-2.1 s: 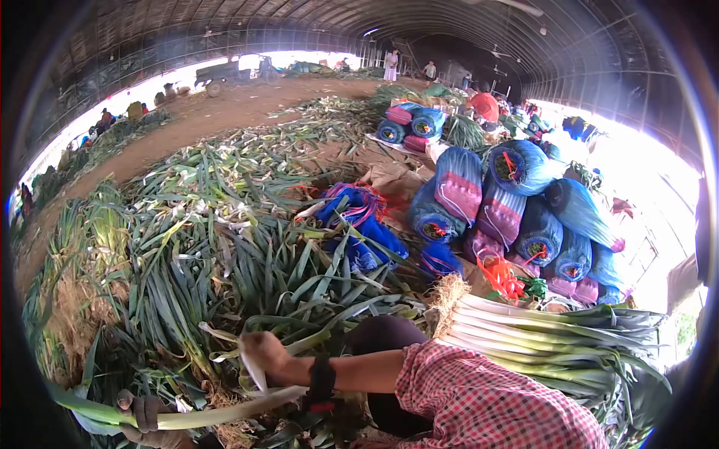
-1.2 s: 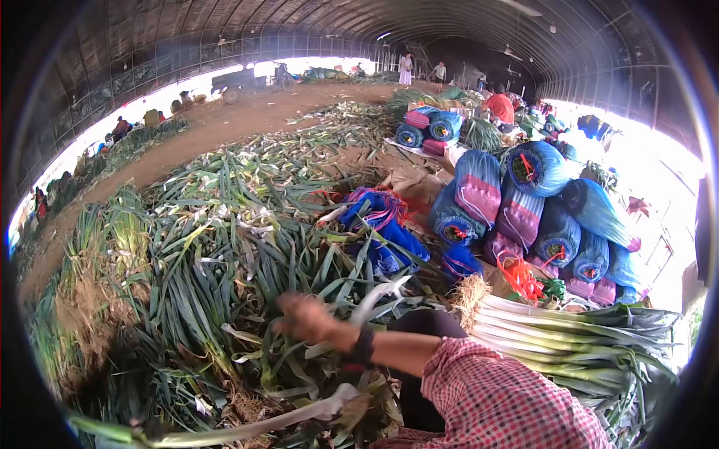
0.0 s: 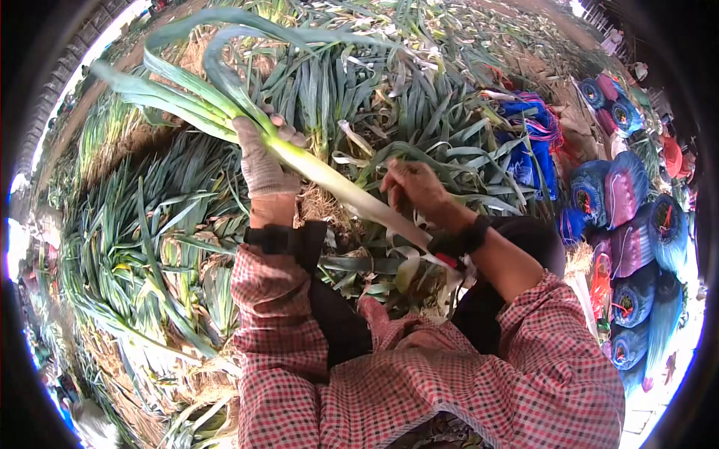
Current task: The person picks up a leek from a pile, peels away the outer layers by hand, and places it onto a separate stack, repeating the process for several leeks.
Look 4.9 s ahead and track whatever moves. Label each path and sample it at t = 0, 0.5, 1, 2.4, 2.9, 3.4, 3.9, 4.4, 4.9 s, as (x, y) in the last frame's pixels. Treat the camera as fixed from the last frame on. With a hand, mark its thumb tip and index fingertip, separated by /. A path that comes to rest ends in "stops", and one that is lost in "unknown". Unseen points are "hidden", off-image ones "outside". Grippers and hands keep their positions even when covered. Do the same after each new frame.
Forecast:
leek with long white stalk and green leaves: (301, 161) (306, 175) (272, 195) (269, 220) (269, 225) (283, 225) (274, 232) (277, 238) (272, 234)
left hand: (235, 120)/(268, 110) (218, 151)/(259, 142) (155, 187)/(178, 163) (153, 202)/(179, 189) (155, 199)/(180, 192) (174, 201)/(204, 195) (170, 199)/(188, 200) (178, 198)/(187, 204) (164, 206)/(175, 208)
right hand: (391, 163)/(388, 191) (347, 187)/(360, 166) (421, 196)/(418, 201) (380, 244)/(375, 239) (377, 247)/(375, 239) (323, 216)/(333, 240) (341, 238)/(336, 237) (357, 242)/(360, 241) (396, 264)/(384, 235)

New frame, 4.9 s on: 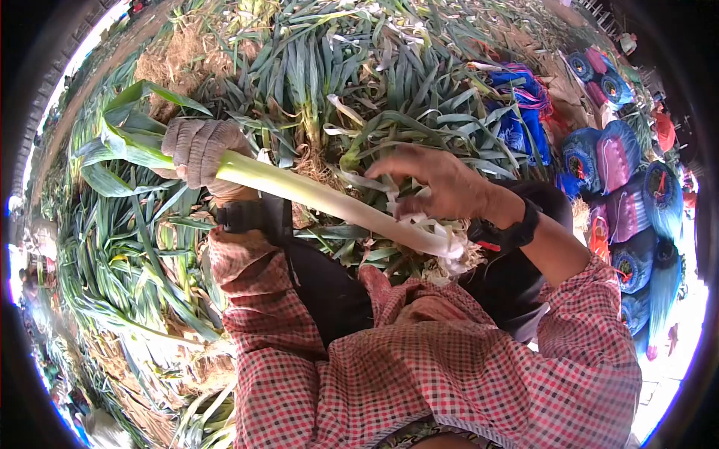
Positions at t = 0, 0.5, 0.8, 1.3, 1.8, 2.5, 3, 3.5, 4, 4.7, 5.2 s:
leek with long white stalk and green leaves: (270, 180) (266, 166) (252, 172) (257, 162) (271, 153) (275, 144) (292, 112) (312, 104) (326, 101) (295, 93) (303, 170)
left hand: (162, 156)/(172, 159) (147, 179)/(163, 169) (119, 194)/(138, 172) (140, 171)/(165, 149) (151, 151)/(178, 131) (135, 175)/(153, 157) (185, 128)/(208, 123) (218, 98)/(234, 86) (232, 91)/(245, 86) (196, 113)/(211, 104) (209, 119)/(219, 126)
right hand: (397, 203)/(382, 175) (471, 174)/(475, 174) (499, 158)/(509, 153) (398, 187)/(395, 167) (414, 199)/(417, 187) (581, 132)/(580, 134) (465, 129)/(459, 98) (472, 137)/(475, 118) (485, 146)/(485, 137) (477, 116)/(481, 82) (458, 291)/(448, 235)

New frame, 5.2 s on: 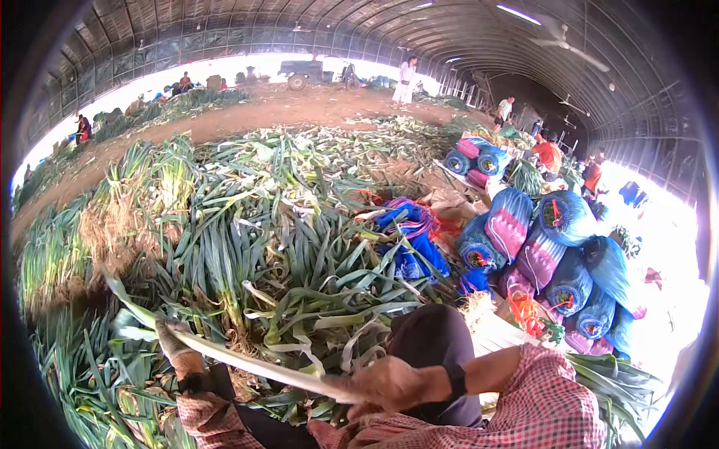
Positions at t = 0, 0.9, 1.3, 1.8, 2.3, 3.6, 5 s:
leek with long white stalk and green leaves: (230, 357) (229, 310) (203, 313) (223, 321) (227, 330) (184, 326) hidden
left hand: (155, 313)/(164, 320) (145, 321)/(159, 325) (125, 329)/(139, 334) (147, 316)/(154, 323) (150, 313)/(155, 325) (146, 311)/(144, 322) unknown
right hand: (355, 412)/(330, 381) (336, 304)/(337, 282) (416, 262)/(419, 269) (325, 302)/(319, 291) (354, 337)/(349, 333) (328, 337)/(328, 335) (325, 383)/(318, 380)

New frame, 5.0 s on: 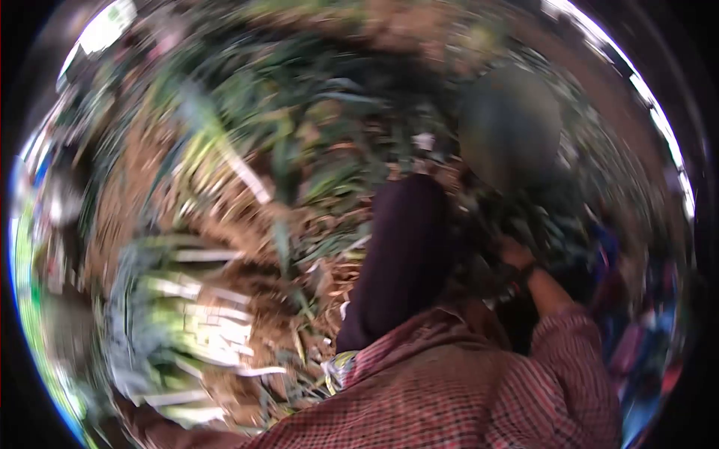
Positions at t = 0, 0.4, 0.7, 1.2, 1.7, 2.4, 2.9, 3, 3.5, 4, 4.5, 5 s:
thick leek with green leaves and bushy roots: (477, 146) (477, 146) (477, 146) (479, 143) (502, 147) (510, 131) (492, 142) (498, 136) (476, 122) (491, 114) (492, 119) (505, 122)
left hand: (98, 346)/(93, 347) (367, 105)/(372, 99) (456, 127)/(455, 128) (480, 124)/(473, 122) (480, 114)/(478, 110) (480, 86)/(509, 100) (498, 89)/(494, 89) (498, 95)/(489, 90) (451, 83)/(438, 88) (478, 82)/(465, 78) (494, 86)/(480, 78) (491, 95)/(488, 96)
right hand: (493, 251)/(489, 245) (477, 238)/(475, 236) (467, 185)/(467, 189) (465, 158)/(466, 159) (496, 187)/(486, 183) (512, 147)/(516, 148) (511, 186)/(508, 196) (514, 178)/(518, 184) (546, 170)/(544, 168) (509, 149)/(528, 128) (491, 157)/(493, 143) (514, 145)/(515, 147)

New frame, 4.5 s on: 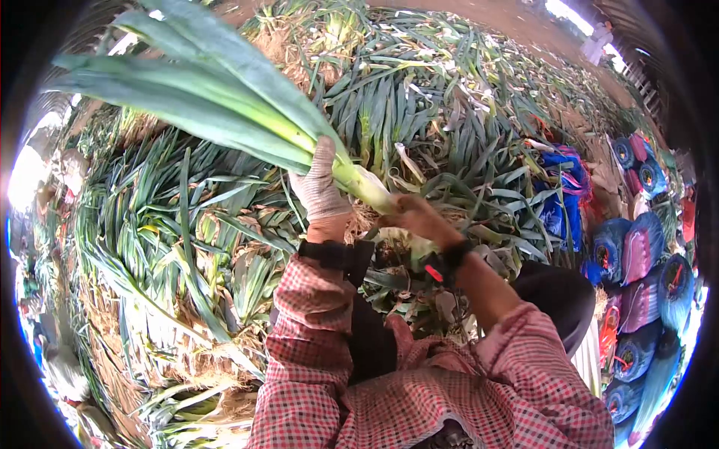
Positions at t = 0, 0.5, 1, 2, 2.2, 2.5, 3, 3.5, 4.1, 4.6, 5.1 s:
thick leek with green leaves and bushy roots: (351, 177) (373, 169) (376, 183) (341, 200) (327, 201) (323, 205) (368, 235) (417, 244) (338, 175) (346, 142) (336, 170)
left hand: (324, 140)/(309, 129) (335, 142)/(340, 135) (344, 140)/(351, 134) (290, 138)/(293, 150) (285, 135)/(291, 144) (298, 142)/(305, 147) (334, 160)/(333, 167) (308, 155)/(311, 162) (294, 134)/(263, 142) (310, 130)/(303, 127) (226, 164)/(266, 149)
right hand: (380, 213)/(379, 185) (400, 189)/(404, 185) (375, 184)/(395, 182) (418, 262)/(419, 202) (405, 288)/(390, 226) (379, 282)/(372, 250) (420, 289)/(422, 280) (524, 387)/(533, 383) (501, 233)/(489, 237) (525, 81)/(520, 65) (459, 214)/(465, 200)

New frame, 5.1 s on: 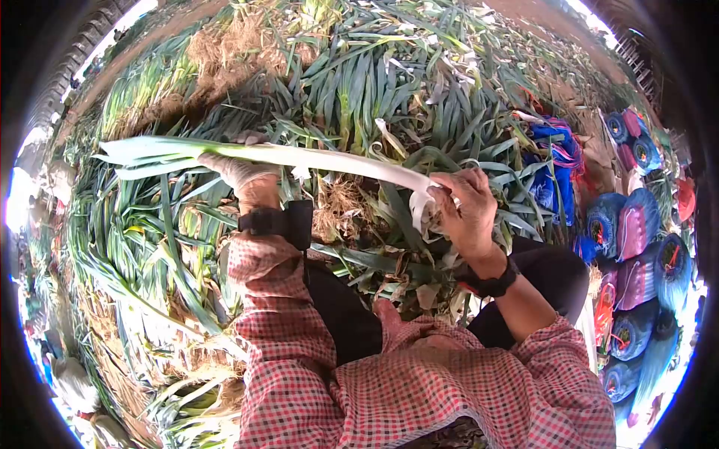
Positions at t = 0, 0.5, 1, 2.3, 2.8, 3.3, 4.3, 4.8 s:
thick leek with green leaves and bushy roots: (286, 156) (284, 175) (289, 161) (304, 170) (290, 172) (278, 189) (278, 161) (282, 164)
left hand: (192, 160)/(230, 139) (185, 168)/(206, 110) (192, 155)/(234, 119) (226, 124)/(255, 111) (188, 148)/(219, 117) (166, 176)/(183, 143) (261, 124)/(265, 138) (261, 125)/(262, 138)
right hand: (434, 192)/(439, 176) (442, 196)/(444, 179) (420, 195)/(423, 187) (413, 208)/(421, 208) (466, 162)/(464, 171) (484, 175)/(491, 165) (435, 239)/(438, 238) (423, 250)/(430, 247)

